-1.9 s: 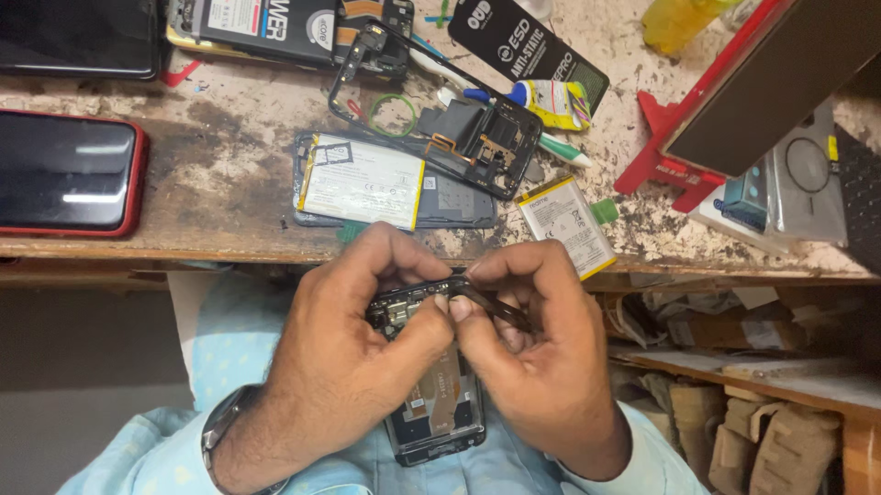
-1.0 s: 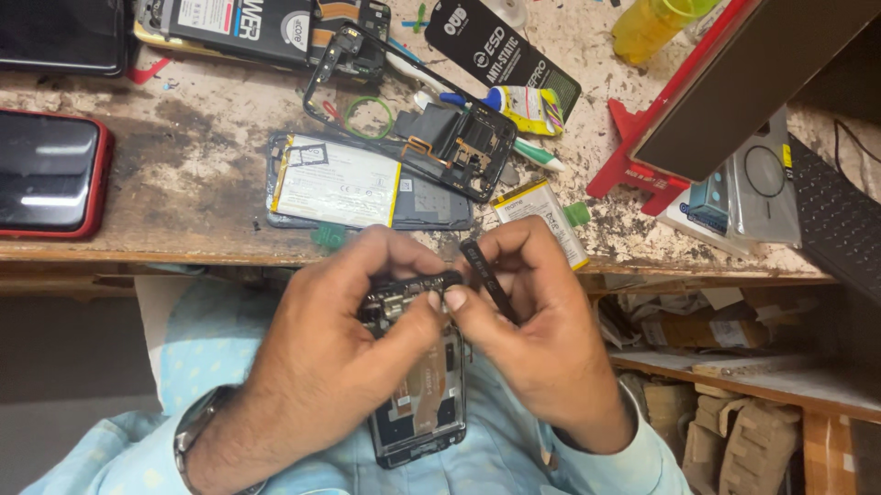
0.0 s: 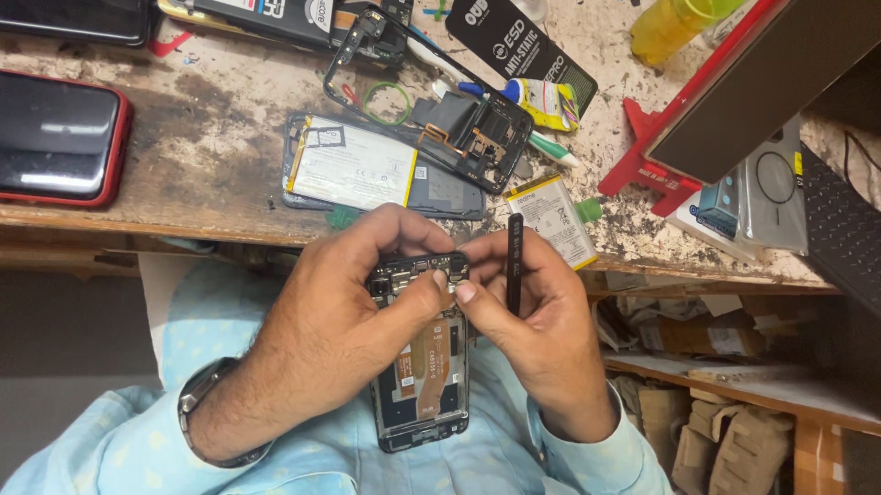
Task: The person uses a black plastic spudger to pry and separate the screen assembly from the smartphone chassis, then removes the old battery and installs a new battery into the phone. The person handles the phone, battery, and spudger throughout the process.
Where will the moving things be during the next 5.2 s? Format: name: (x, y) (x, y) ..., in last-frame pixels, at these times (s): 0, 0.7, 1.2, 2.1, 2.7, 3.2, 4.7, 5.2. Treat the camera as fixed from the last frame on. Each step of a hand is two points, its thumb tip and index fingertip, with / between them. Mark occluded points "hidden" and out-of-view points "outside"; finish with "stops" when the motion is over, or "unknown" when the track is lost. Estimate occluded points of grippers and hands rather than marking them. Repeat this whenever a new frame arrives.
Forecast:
left hand: (440, 280)/(437, 246) (444, 285)/(428, 252) (447, 285)/(437, 251) (440, 304)/(440, 261) (436, 302)/(437, 259) (443, 295)/(439, 252) stops
right hand: (462, 287)/(467, 251) (474, 283)/(468, 254) (464, 284)/(466, 267) (462, 294)/(467, 269) (488, 292)/(462, 261) (468, 289)/(466, 266) (461, 303)/(463, 271) (469, 301)/(462, 265)

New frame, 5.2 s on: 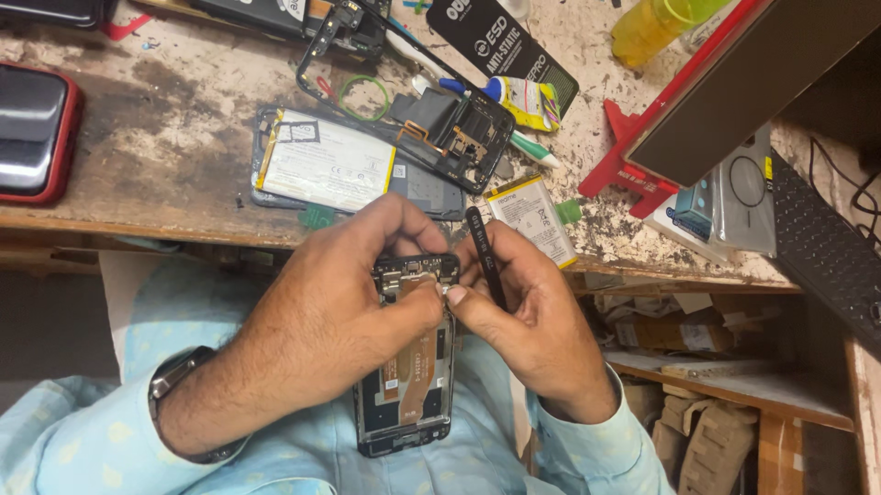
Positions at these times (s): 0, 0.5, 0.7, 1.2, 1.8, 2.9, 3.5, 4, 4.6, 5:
black smartphone with open back: (409, 355) (407, 356) (407, 356) (405, 346) (402, 346) (404, 316) (397, 338) (401, 351) (402, 357) (398, 357)
black metal tweezers: (490, 269) (485, 269) (484, 268) (493, 269) (488, 276) (509, 315) (487, 331) (488, 347) stops
left hand: (431, 295)/(423, 248) (437, 298)/(431, 255) (436, 298)/(432, 260) (423, 283)/(415, 252) (415, 280)/(408, 249) (405, 255)/(391, 214) (416, 311)/(416, 274) (409, 321)/(419, 300) (410, 325)/(425, 312) (409, 337)/(421, 314)
right hand: (453, 297)/(446, 260) (451, 299)/(448, 262) (448, 305)/(449, 263) (470, 283)/(457, 262) (449, 310)/(450, 258) (454, 335)/(458, 297) (430, 356)/(438, 316) (428, 348)/(440, 325) (431, 346)/(440, 331) (432, 347)/(442, 322)

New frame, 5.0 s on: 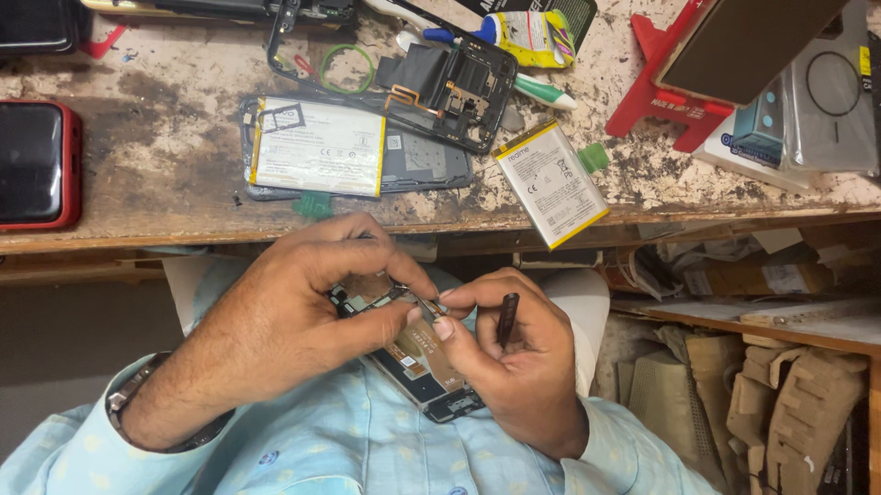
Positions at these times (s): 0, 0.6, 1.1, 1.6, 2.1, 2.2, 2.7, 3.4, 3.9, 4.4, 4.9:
black smartphone with open back: (406, 342) (406, 344) (408, 344) (419, 344) (410, 339) (412, 339) (412, 324) (375, 301) (362, 274) (354, 264) (345, 253)
black metal tweezers: (505, 323) (503, 330) (506, 329) (596, 305) (507, 320) (509, 320) (543, 302) (490, 253) (566, 292) (527, 308) (534, 352)
left hand: (412, 321)/(423, 297) (414, 327)/(417, 299) (420, 326)/(417, 304) (412, 326)/(415, 309) (402, 322)/(405, 309) (406, 331)/(412, 304) (338, 306)/(418, 305) (386, 312)/(428, 230) (391, 297)/(412, 253) (379, 290)/(386, 232) (383, 272)/(378, 214)
right hand: (443, 328)/(449, 302) (441, 328)/(447, 316) (444, 327)/(451, 315) (659, 293)/(558, 293) (457, 360)/(472, 320) (458, 352)/(478, 319) (483, 325)/(506, 326) (418, 275)/(450, 285) (618, 324)/(558, 253) (523, 323)/(538, 297) (498, 340)/(526, 321)

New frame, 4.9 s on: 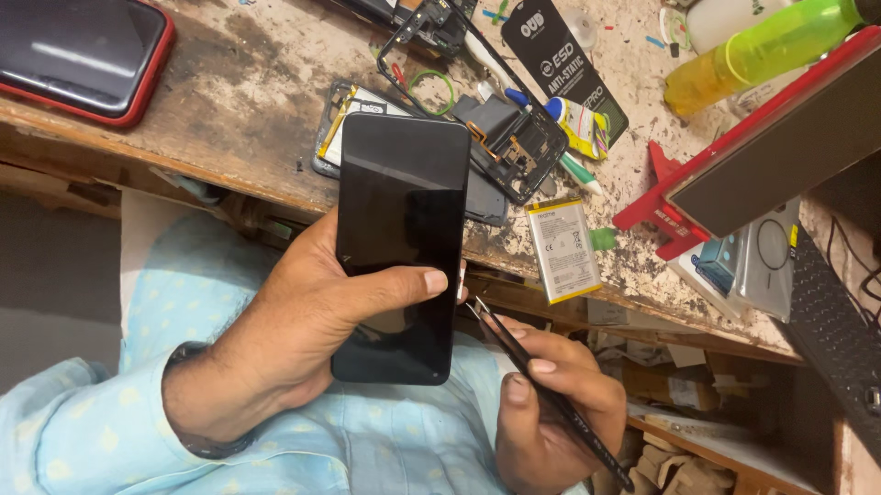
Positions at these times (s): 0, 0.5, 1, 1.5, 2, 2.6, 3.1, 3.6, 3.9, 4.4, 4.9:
black smartphone with open back: (399, 249) (400, 250) (402, 251) (404, 250) (405, 249) (406, 251) (405, 251) (408, 262) stops
black metal tweezers: (548, 391) (540, 395) (541, 394) (537, 396) (540, 397) (540, 398) (553, 389) (569, 379) (559, 388) stops
left hand: (436, 278)/(436, 224) (434, 287)/(437, 224) (435, 286)/(436, 226) (437, 288)/(434, 227) (436, 288)/(435, 226) (437, 289)/(434, 229) (436, 291)/(436, 226) (437, 295)/(439, 236) (442, 297)/(441, 244) (444, 297)/(445, 255) (443, 296)/(443, 251)
right hand: (515, 370)/(547, 361) (499, 371)/(531, 368) (502, 370)/(533, 366) (492, 374)/(525, 366) (499, 372)/(529, 366) (499, 373)/(529, 367) (520, 370)/(549, 352) (516, 345)/(545, 338) (501, 340)/(534, 340) stops

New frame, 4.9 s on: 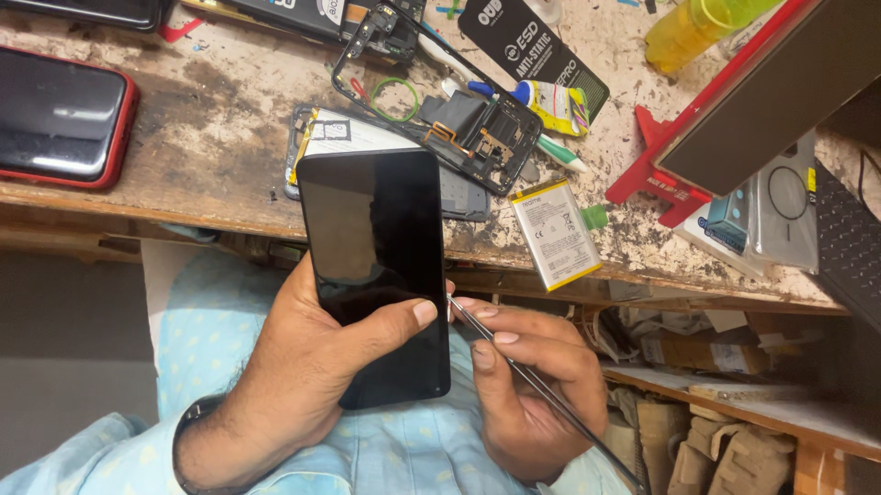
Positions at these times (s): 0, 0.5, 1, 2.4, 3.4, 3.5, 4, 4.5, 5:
black metal tweezers: (545, 391) (538, 392) (533, 392) (516, 400) (514, 395) (514, 395) (505, 400) (502, 406) (506, 398)
left hand: (416, 312)/(412, 267) (415, 316)/(409, 270) (415, 315)/(409, 269) (411, 318)/(405, 264) (411, 317)/(403, 267) (412, 317)/(402, 265) (411, 314)/(400, 254) stops
right hand: (481, 346)/(508, 339) (476, 351)/(507, 343) (471, 346)/(495, 340) (454, 351)/(483, 350) (451, 347)/(480, 347) (452, 348)/(483, 346) (444, 353)/(469, 349) (443, 357)/(458, 353) (444, 352)/(472, 350)

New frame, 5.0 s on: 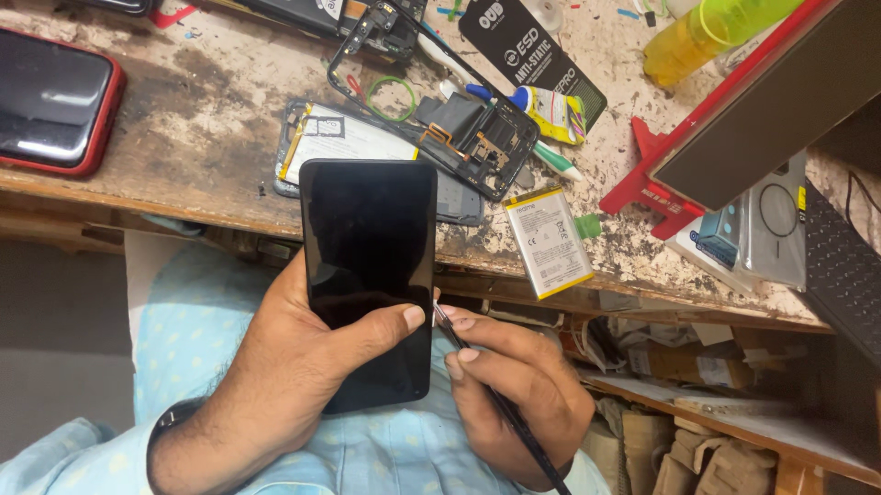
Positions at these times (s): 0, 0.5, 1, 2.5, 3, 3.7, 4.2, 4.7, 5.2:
black smartphone with open back: (370, 285) (368, 285) (367, 285) (444, 290) (455, 254) (461, 249) (445, 243) (450, 240) (455, 240)
black metal tweezers: (502, 403) (501, 403) (505, 400) (631, 368) (592, 335) (640, 341) (566, 343) stops
left hand: (407, 316)/(399, 251) (405, 315)/(397, 246) (406, 313)/(395, 249) (311, 244)/(397, 229) (466, 274)/(458, 248) (488, 251)/(478, 240) stops
right hand: (440, 354)/(469, 354) (440, 350)/(469, 350) (444, 348)/(474, 349) (553, 312)/(605, 308) (527, 278)/(575, 297) (631, 321)/(624, 262) (518, 294)/(537, 280) (511, 290)/(529, 283) (513, 287)/(529, 277)

